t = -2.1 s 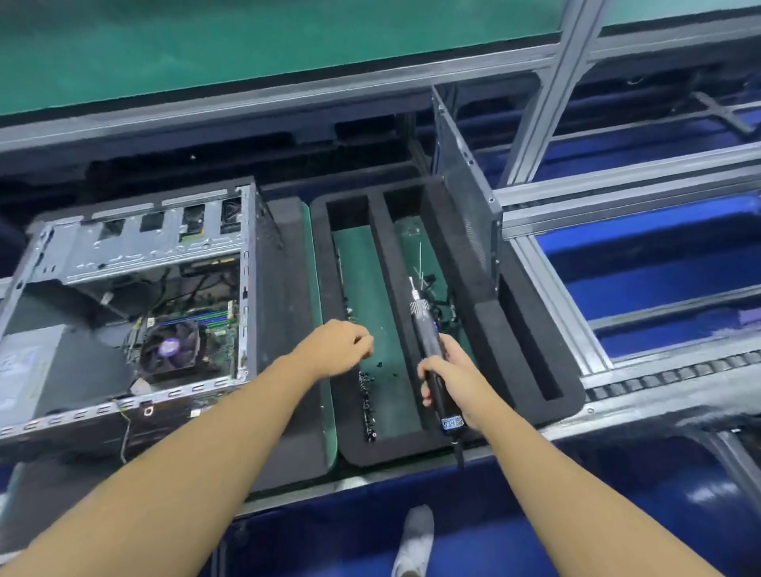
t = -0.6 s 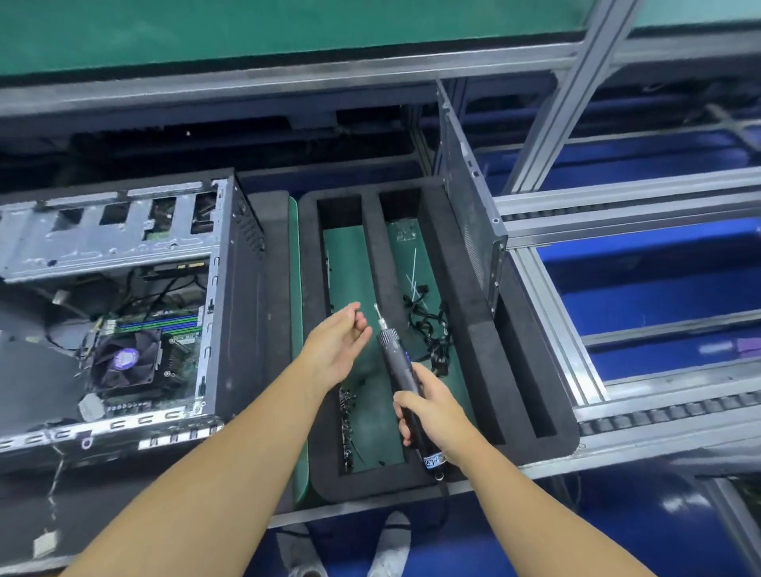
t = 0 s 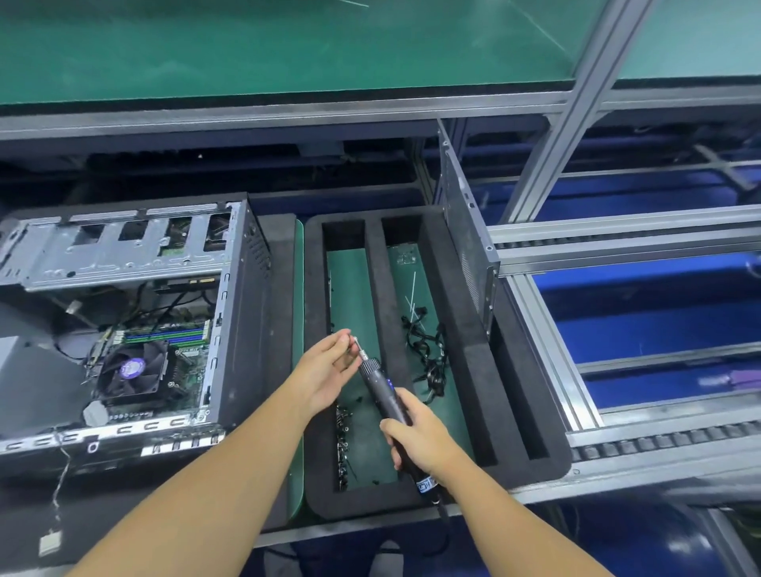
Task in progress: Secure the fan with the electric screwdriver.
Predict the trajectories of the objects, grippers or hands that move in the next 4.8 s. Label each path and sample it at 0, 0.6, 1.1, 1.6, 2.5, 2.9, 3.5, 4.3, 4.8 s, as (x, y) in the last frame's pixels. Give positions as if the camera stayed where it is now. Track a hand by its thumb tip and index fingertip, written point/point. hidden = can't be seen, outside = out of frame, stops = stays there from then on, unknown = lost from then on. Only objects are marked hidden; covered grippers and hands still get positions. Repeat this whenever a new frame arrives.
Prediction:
black electric screwdriver: (395, 416) (392, 418) (392, 416) (392, 416) (391, 410) (343, 441) outside outside outside
small screw: (353, 340) (348, 340) (352, 342) (357, 339) (361, 325) (307, 314) outside (52, 535) (62, 500)
left hand: (349, 340)/(352, 332) (349, 340)/(356, 335) (355, 334)/(356, 331) (360, 333)/(364, 338) (363, 327)/(370, 325) (311, 308)/(351, 316) outside/(72, 399) (89, 452)/(115, 381) (85, 453)/(87, 406)
right hand: (381, 422)/(376, 396) (381, 424)/(374, 402) (380, 422)/(374, 403) (380, 421)/(375, 403) (374, 423)/(372, 392) (319, 472)/(319, 405) outside outside outside/(108, 551)

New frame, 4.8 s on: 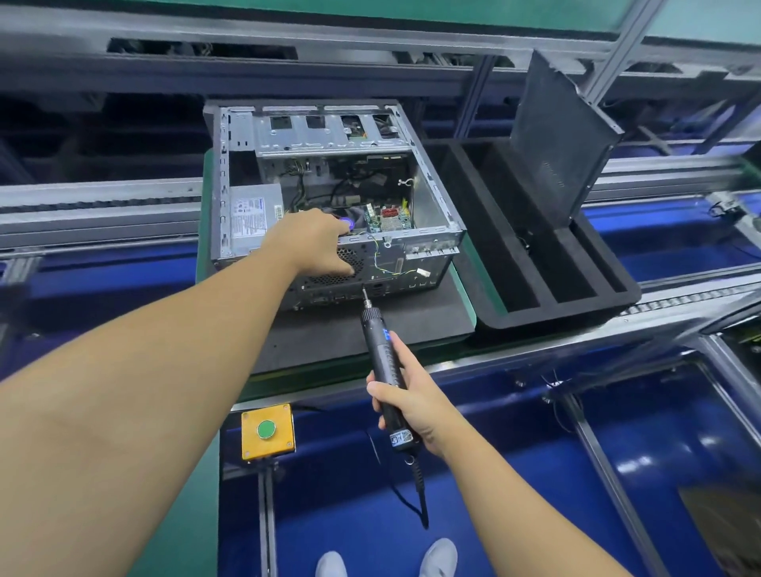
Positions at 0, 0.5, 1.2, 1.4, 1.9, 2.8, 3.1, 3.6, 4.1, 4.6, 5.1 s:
black electric screwdriver: (386, 372) (386, 367) (383, 363) (383, 363) (382, 359) (447, 358) (501, 326) (552, 277) (536, 265) (537, 262) (538, 259)
left hand: (353, 267)/(339, 240) (353, 269)/(333, 246) (355, 270)/(338, 240) (355, 270)/(339, 237) (353, 269)/(336, 235) (378, 278)/(368, 208) (473, 239)/(471, 236) (498, 242)/(500, 251) (472, 266)/(469, 261) (460, 274)/(465, 273) (480, 256)/(482, 250)
right hand: (364, 390)/(384, 330) (363, 385)/(382, 325) (361, 378)/(382, 323) (363, 377)/(382, 323) (361, 376)/(378, 319) (426, 372)/(438, 315) (483, 331)/(481, 311) (541, 282)/(538, 268) (528, 270)/(529, 259) stops

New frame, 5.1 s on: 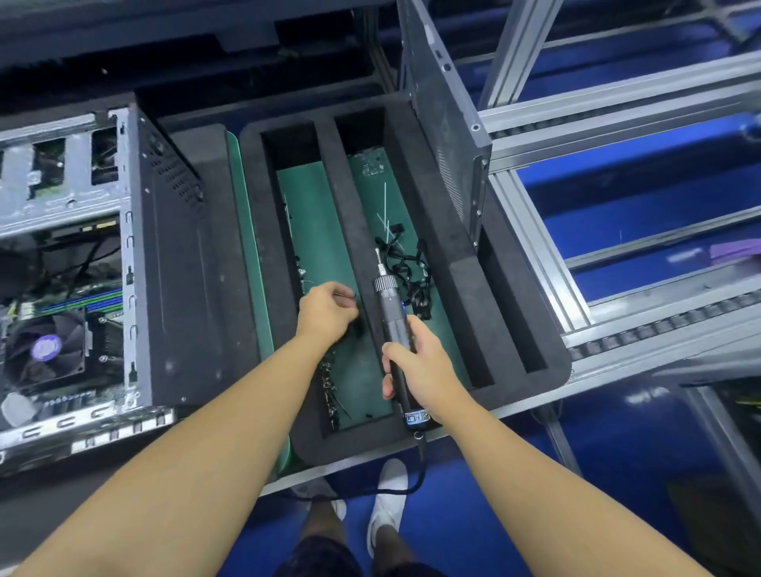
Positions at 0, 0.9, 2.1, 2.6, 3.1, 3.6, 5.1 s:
black electric screwdriver: (398, 343) (389, 374) (343, 368) (307, 399) outside outside outside
small screw: hidden (322, 279) (235, 286) (187, 288) outside outside outside
left hand: (348, 310)/(352, 300) (311, 282)/(312, 269) (221, 271)/(228, 264) (170, 277)/(175, 269) outside outside outside
right hand: (386, 351)/(386, 341) (376, 384)/(368, 360) (336, 388)/(318, 354) (293, 420)/(280, 392) outside outside outside

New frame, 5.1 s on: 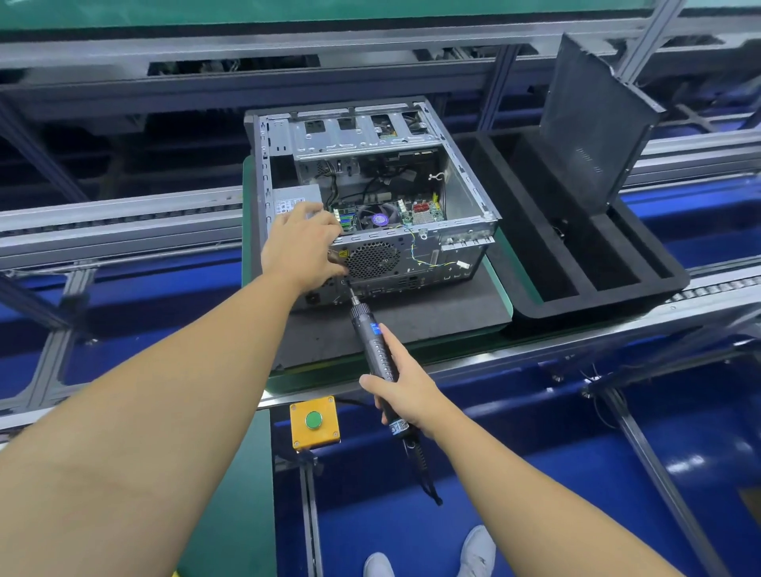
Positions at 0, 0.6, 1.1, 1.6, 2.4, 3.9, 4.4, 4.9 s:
black electric screwdriver: (380, 364) (371, 360) (370, 358) (403, 364) (433, 371) (279, 353) (185, 510) (197, 524)
left hand: (348, 272)/(335, 234) (348, 271)/(333, 236) (348, 271)/(333, 236) (340, 289)/(348, 225) (360, 294)/(343, 221) (262, 324)/(268, 306) (187, 485)/(192, 472) (196, 504)/(201, 497)
right hand: (362, 379)/(377, 320) (352, 374)/(371, 321) (349, 372)/(368, 319) (385, 380)/(396, 324) (415, 389)/(424, 322) (267, 365)/(248, 348) (181, 522)/(167, 520) (206, 508)/(209, 498)

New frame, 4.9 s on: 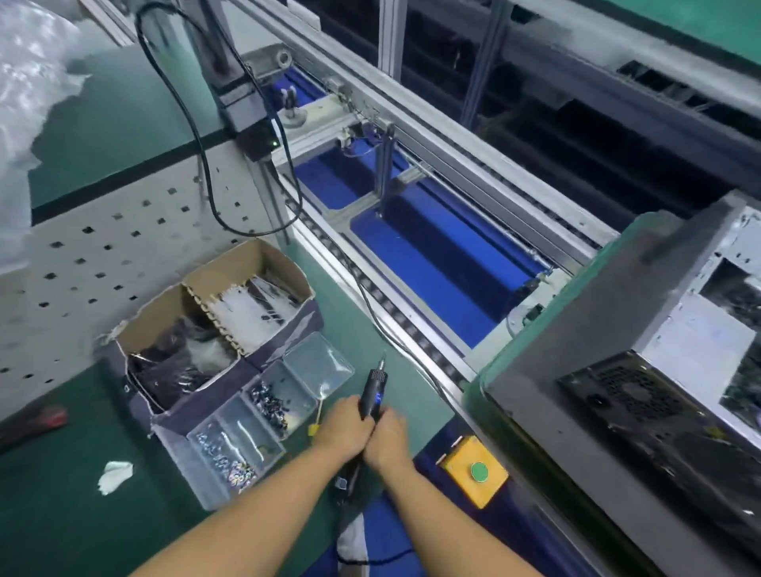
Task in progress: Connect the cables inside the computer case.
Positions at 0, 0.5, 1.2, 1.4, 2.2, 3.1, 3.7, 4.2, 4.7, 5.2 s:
black electric screwdriver: (360, 431) (356, 432) (358, 373) stops
thin fan cable with white connector: outside outside outside outside outside outside outside (753, 499) (721, 508) (731, 501)
left hand: (369, 418)/(372, 414) (387, 383)/(386, 377) (751, 405)/(753, 419) outside outside outside outside outside outside outside
right hand: (368, 425)/(372, 418) (396, 396)/(407, 387) outside outside outside outside outside outside outside/(757, 517) outside

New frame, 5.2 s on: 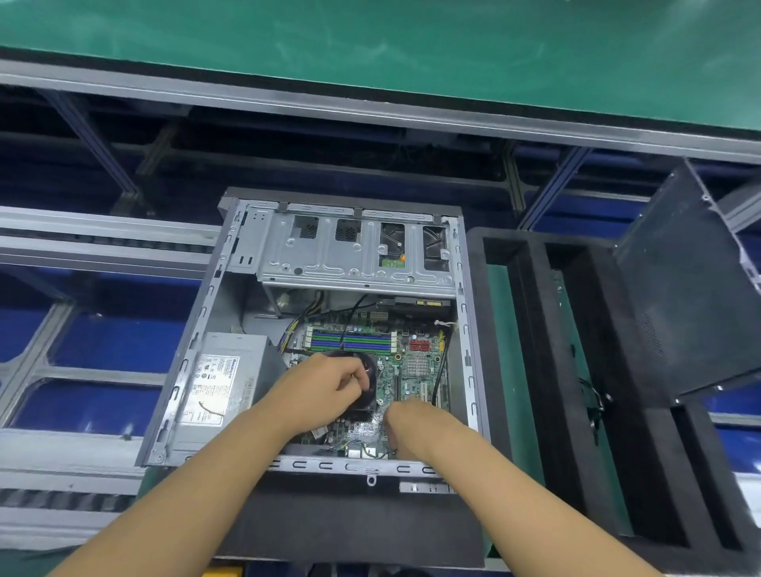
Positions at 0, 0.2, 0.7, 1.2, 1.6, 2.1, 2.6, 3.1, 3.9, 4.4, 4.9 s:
thin fan cable with white connector: (378, 444) (377, 437) (387, 434) (381, 437) (390, 434) (381, 428) (382, 438) (378, 439) (384, 434) (377, 433) (370, 432)
left hand: (354, 381)/(365, 392) (346, 366)/(359, 376) (347, 367)/(359, 373) (351, 370)/(362, 371) (352, 368)/(362, 370) (351, 368)/(363, 368) (351, 370)/(363, 370) (351, 370)/(364, 371) (353, 368)/(364, 369) (369, 444)/(345, 446) (358, 395)/(355, 429)
right hand: (410, 432)/(396, 429) (408, 420)/(400, 418) (409, 414)/(392, 422) (408, 420)/(393, 424) (411, 413)/(400, 417) (399, 429)/(386, 431) (402, 433)/(390, 433) (390, 433)/(387, 434) (390, 421)/(393, 418) (395, 414)/(400, 423) (387, 431)/(395, 424)

